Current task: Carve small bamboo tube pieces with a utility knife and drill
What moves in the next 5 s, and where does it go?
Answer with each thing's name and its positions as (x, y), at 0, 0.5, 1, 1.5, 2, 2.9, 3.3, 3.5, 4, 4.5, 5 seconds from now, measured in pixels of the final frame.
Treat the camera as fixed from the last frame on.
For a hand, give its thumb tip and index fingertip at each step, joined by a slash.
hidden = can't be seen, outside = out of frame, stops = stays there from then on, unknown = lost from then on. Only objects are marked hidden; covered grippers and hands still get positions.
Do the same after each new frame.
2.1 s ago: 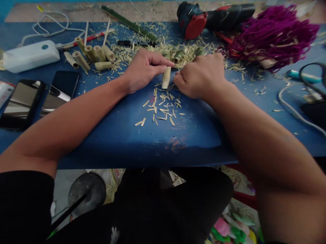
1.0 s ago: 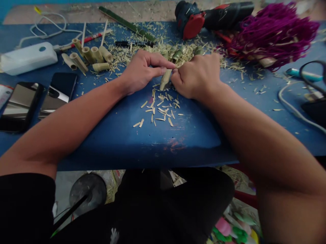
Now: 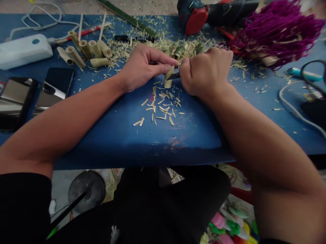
right hand: (183, 60)/(188, 66) (180, 68)/(185, 71) (182, 66)/(188, 70) (184, 62)/(189, 68) (176, 67)/(184, 72) (179, 66)/(187, 71) (183, 65)/(190, 71) (183, 63)/(187, 70) (180, 69)/(187, 74) (181, 62)/(185, 71) (187, 60)/(191, 68)

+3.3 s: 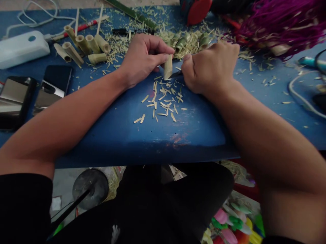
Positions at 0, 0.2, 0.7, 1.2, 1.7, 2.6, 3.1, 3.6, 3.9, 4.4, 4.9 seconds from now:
left hand: (166, 60)/(173, 55) (166, 61)/(174, 56) (164, 61)/(172, 56) (168, 61)/(172, 59) (169, 65)/(176, 59) (171, 63)/(175, 59) (171, 62)/(172, 60) (171, 63)/(174, 62) (170, 63)/(171, 62) (168, 63)/(171, 61) (170, 65)/(174, 63)
right hand: (184, 58)/(191, 65) (184, 56)/(189, 65) (181, 63)/(188, 68) (183, 56)/(187, 65) (188, 53)/(193, 62) (185, 53)/(193, 62) (179, 60)/(189, 68) (180, 55)/(186, 65) (176, 62)/(185, 69) (180, 55)/(182, 69) (177, 61)/(186, 71)

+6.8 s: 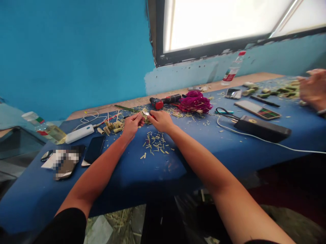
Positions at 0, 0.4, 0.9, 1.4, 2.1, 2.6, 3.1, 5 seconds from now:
short pale bamboo tube: (144, 112) (145, 113) (144, 113) (143, 112) (142, 116) (141, 123) (136, 122) (143, 124)
red utility knife: (150, 115) (165, 105) (151, 113) (167, 105) (159, 108) (159, 113) (169, 133) (172, 133)
black and red cordless drill: (164, 102) (164, 102) (164, 102) (164, 102) (164, 102) (164, 102) (164, 102) (244, 88)
left hand: (145, 113)/(145, 116) (146, 115)/(146, 111) (147, 116)/(145, 112) (147, 116)/(141, 113) (142, 115)/(138, 113) (142, 123)/(140, 113) (142, 110)/(136, 115) (147, 124)/(143, 123)
right hand: (147, 116)/(150, 120) (162, 106)/(163, 111) (149, 114)/(152, 117) (166, 105)/(167, 106) (156, 111)/(158, 115) (155, 115)/(161, 118) (157, 117)/(160, 121) (233, 83)/(230, 82)

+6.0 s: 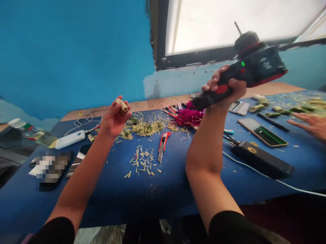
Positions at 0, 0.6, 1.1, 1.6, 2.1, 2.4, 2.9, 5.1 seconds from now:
short pale bamboo tube: (122, 104) (94, 85) (92, 86) (95, 85) (96, 86) (97, 86) stops
black and red cordless drill: (244, 72) (137, 92) (125, 102) (122, 103) (122, 105) (123, 104) stops
left hand: (123, 102)/(122, 98) (89, 84)/(91, 85) (91, 86)/(91, 83) (93, 85)/(90, 76) (91, 83)/(88, 76) (94, 85)/(89, 76) (96, 86)/(91, 79) (95, 86)/(95, 80)
right hand: (225, 79)/(222, 71) (132, 103)/(133, 94) (125, 114)/(126, 108) (122, 115)/(124, 110) (122, 118)/(124, 113) (122, 118)/(125, 113) (122, 117)/(125, 112) (118, 114)/(124, 110)

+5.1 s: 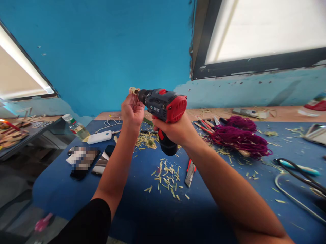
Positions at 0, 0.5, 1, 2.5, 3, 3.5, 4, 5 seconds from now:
short pale bamboo tube: (134, 91) (134, 91) (134, 90) (136, 89) (136, 93) (138, 97) (140, 96) (140, 95)
black and red cordless drill: (164, 111) (164, 111) (164, 111) (167, 112) (159, 117) (157, 122) (159, 121) (160, 119)
left hand: (131, 91)/(132, 86) (131, 91)/(132, 86) (131, 91)/(133, 85) (134, 89)/(136, 83) (133, 94)/(136, 87) (132, 97)/(139, 91) (135, 95)/(140, 91) (139, 92)/(142, 90)
right hand: (152, 121)/(158, 118) (151, 122)/(158, 119) (151, 122)/(157, 120) (151, 122)/(156, 117) (145, 127)/(151, 124) (144, 131)/(149, 128) (146, 129)/(150, 127) (147, 128)/(151, 127)

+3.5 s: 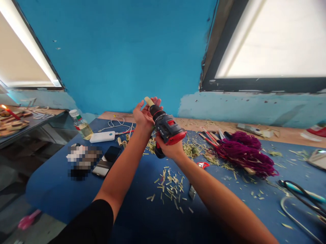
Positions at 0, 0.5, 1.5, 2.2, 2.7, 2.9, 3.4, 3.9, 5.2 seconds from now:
short pale bamboo tube: (149, 102) (152, 100) (152, 99) (152, 99) (147, 98) (127, 95) (137, 94) (143, 94) (147, 96)
black and red cordless drill: (167, 129) (169, 128) (170, 126) (170, 125) (171, 126) (171, 126) (170, 126) (171, 125) (172, 123)
left hand: (144, 100)/(151, 95) (148, 99)/(152, 95) (152, 96)/(155, 95) (151, 96)/(154, 95) (143, 94)/(146, 94) (130, 92)/(130, 92) (141, 94)/(135, 90) (148, 94)/(141, 91) (151, 94)/(145, 92)
right hand: (153, 136)/(157, 134) (155, 135)/(159, 133) (157, 133)/(160, 132) (156, 133)/(160, 133) (155, 133)/(159, 129) (155, 134)/(159, 130) (155, 137)/(159, 135) (155, 134)/(159, 131) (158, 130)/(161, 129)

